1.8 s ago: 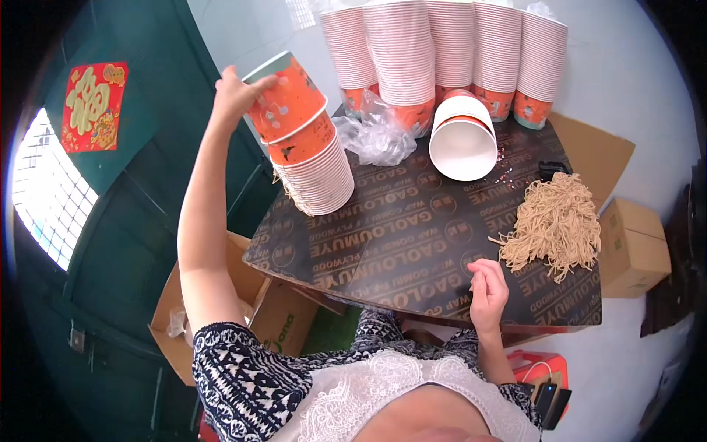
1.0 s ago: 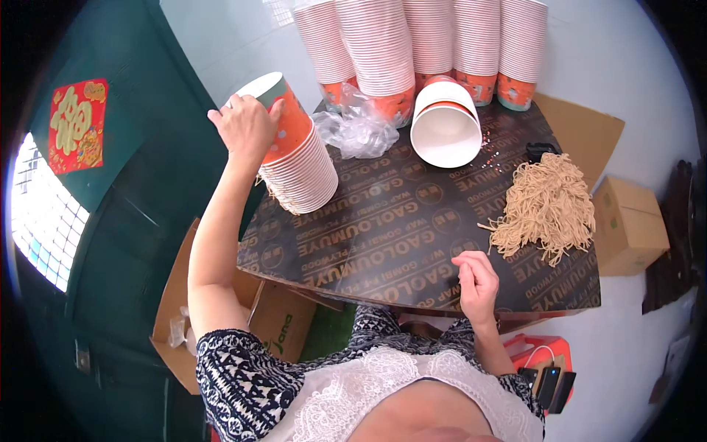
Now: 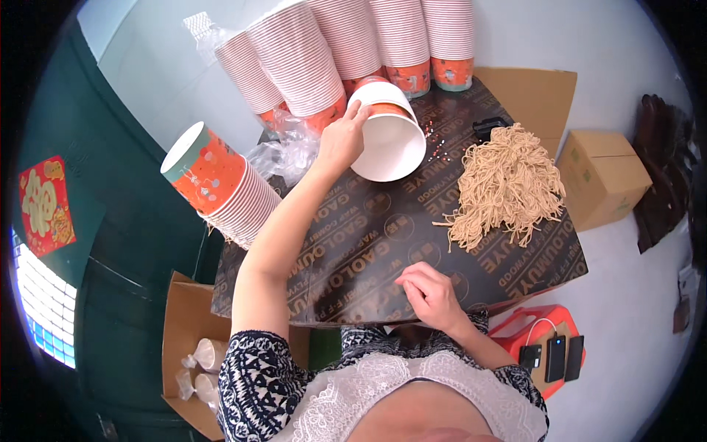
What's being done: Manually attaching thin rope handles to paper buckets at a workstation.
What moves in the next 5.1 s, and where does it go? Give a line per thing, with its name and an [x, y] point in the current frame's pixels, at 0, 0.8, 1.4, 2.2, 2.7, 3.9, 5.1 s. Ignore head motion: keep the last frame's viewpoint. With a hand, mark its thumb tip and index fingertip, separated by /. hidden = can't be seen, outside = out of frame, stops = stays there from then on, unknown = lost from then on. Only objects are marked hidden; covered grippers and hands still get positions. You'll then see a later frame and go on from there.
orange paper bucket: [388, 144] [350, 231] [346, 234] [355, 258] [361, 276] [350, 237] [344, 247]
thin tan rope handle: hidden hidden [436, 228] [422, 238] hidden [378, 224] [421, 264]
left hand: [354, 128]/[363, 109] [291, 213]/[292, 205] [279, 257]/[281, 246] [300, 267]/[305, 264] [303, 272]/[311, 267] [350, 263]/[353, 255] [367, 297]/[366, 293]
right hand: [406, 285]/[402, 282] [471, 225]/[470, 222] [442, 245]/[443, 241] [425, 249]/[418, 252] [394, 237]/[384, 208] [379, 253]/[372, 237] [380, 295]/[381, 293]

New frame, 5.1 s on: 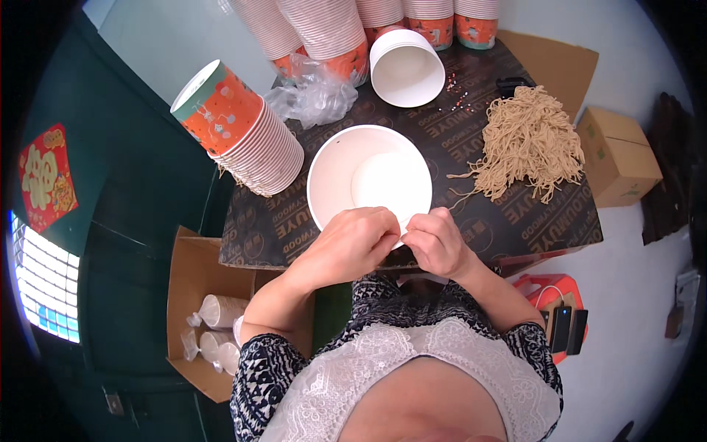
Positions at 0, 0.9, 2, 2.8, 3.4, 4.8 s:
orange paper bucket: [370, 185] [354, 178] [362, 184] stops
thin tan rope handle: [451, 207] [445, 198] [465, 188] [464, 219] [459, 230] [446, 224]
left hand: [393, 238]/[392, 234] [372, 226]/[371, 224] [432, 78]/[433, 77] [412, 231]/[393, 246] [399, 243]/[390, 260] [338, 242]/[336, 245]
right hand: [405, 238]/[408, 234] [389, 225]/[392, 214] [458, 203]/[449, 199] [422, 239]/[423, 209] [408, 252]/[413, 253] [397, 228]/[403, 234]

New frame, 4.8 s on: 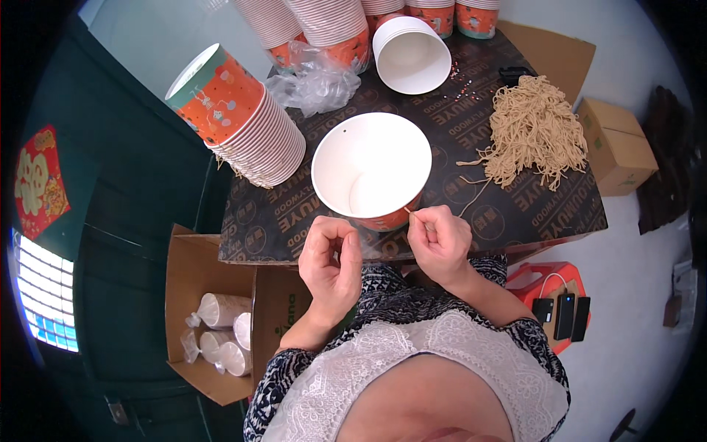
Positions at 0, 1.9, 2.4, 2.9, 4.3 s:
thin tan rope handle: [462, 212] [423, 193] [427, 182] [424, 167] [424, 172]
left hand: [352, 233]/[350, 236] [413, 178]/[411, 187] [418, 186]/[416, 192] [420, 179]/[415, 184] [416, 183]/[414, 171]
right hand: [412, 217]/[419, 223] [420, 197]/[418, 197] [430, 182]/[432, 182] [437, 172]/[433, 167] [435, 174]/[430, 164]

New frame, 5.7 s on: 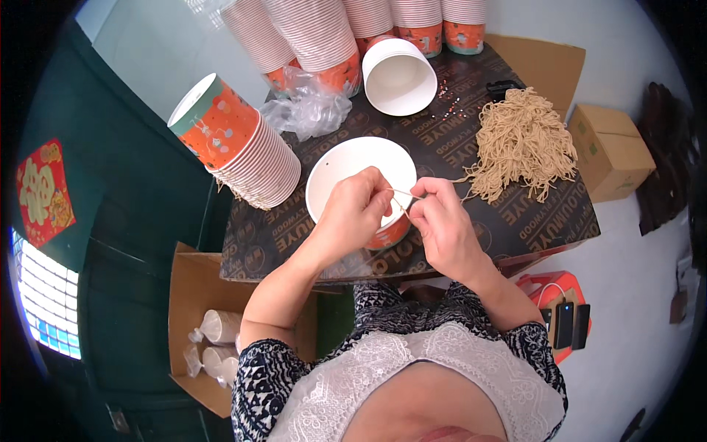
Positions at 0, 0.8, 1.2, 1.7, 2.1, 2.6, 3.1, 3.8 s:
orange paper bucket: [363, 191] [361, 191] [360, 192] [357, 192] [357, 195] [356, 193] [354, 180] [357, 185]
thin tan rope handle: [408, 196] [408, 211] [408, 206] [409, 215] [416, 214] [418, 209] [428, 177] [426, 177]
left hand: [387, 194]/[383, 200] [393, 203]/[391, 197] [398, 209]/[392, 203] [396, 210]/[391, 208] [386, 205]/[384, 209] [329, 182]/[340, 177] [306, 209]/[308, 202] [395, 247]/[394, 240]
right hand: [417, 218]/[419, 213] [413, 203]/[410, 208] [409, 203]/[406, 208] [415, 207]/[403, 212] [431, 217]/[432, 211] [441, 215]/[443, 210] [455, 222]/[455, 224] [454, 179]/[449, 196]

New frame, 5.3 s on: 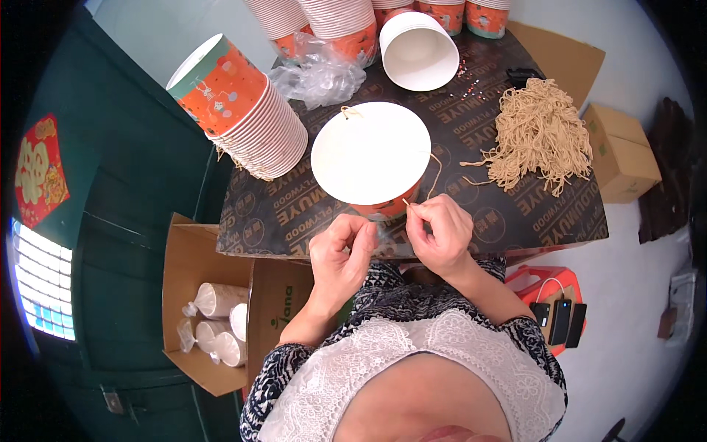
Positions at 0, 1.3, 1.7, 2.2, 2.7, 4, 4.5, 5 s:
orange paper bucket: [371, 159] [371, 159] [370, 161] [371, 165] [379, 168] [383, 168] stops
thin tan rope handle: [436, 162] [426, 150] [427, 155] [423, 142] [349, 132] [409, 151] [415, 154] [374, 141]
left hand: [370, 225]/[371, 234] [391, 190]/[391, 189] [390, 182]/[383, 189] [409, 168]/[409, 172] [428, 176]/[427, 172] [422, 175]/[416, 173] [426, 179]/[418, 177] [420, 181]/[420, 172]
right hand: [410, 206]/[418, 212] [405, 199]/[414, 201] [413, 200]/[415, 196] [426, 182]/[425, 178] [429, 157]/[420, 148] [437, 180]/[443, 175] [433, 187]/[440, 186] [437, 170]/[434, 163]

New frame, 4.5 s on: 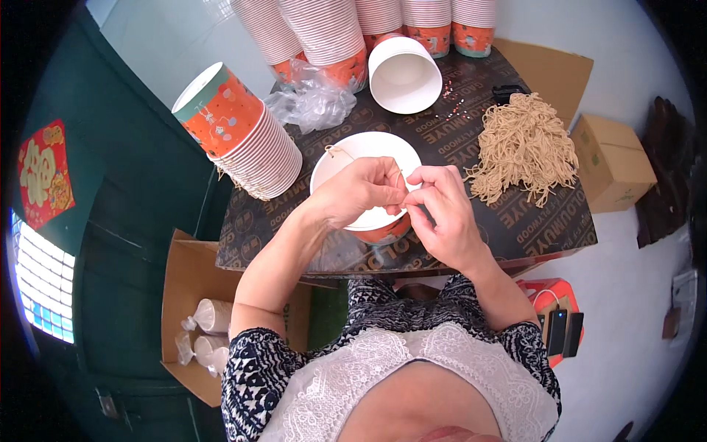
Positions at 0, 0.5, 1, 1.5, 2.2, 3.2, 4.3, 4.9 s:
thin tan rope handle: [395, 173] [358, 163] [353, 162] [353, 157] [355, 158] [352, 157] stops
left hand: [407, 197]/[399, 195] [402, 198]/[401, 190] [400, 192]/[397, 186] [402, 191]/[399, 187] [402, 192]/[399, 192] [393, 187]/[389, 193] [387, 198]/[384, 195] [387, 202]/[385, 200]
right hand: [413, 204]/[418, 202] [417, 188]/[414, 181] [416, 189]/[410, 181] [422, 190]/[414, 187] [419, 190]/[421, 189] [415, 210]/[420, 207] [402, 201]/[407, 195] [408, 197]/[413, 191]

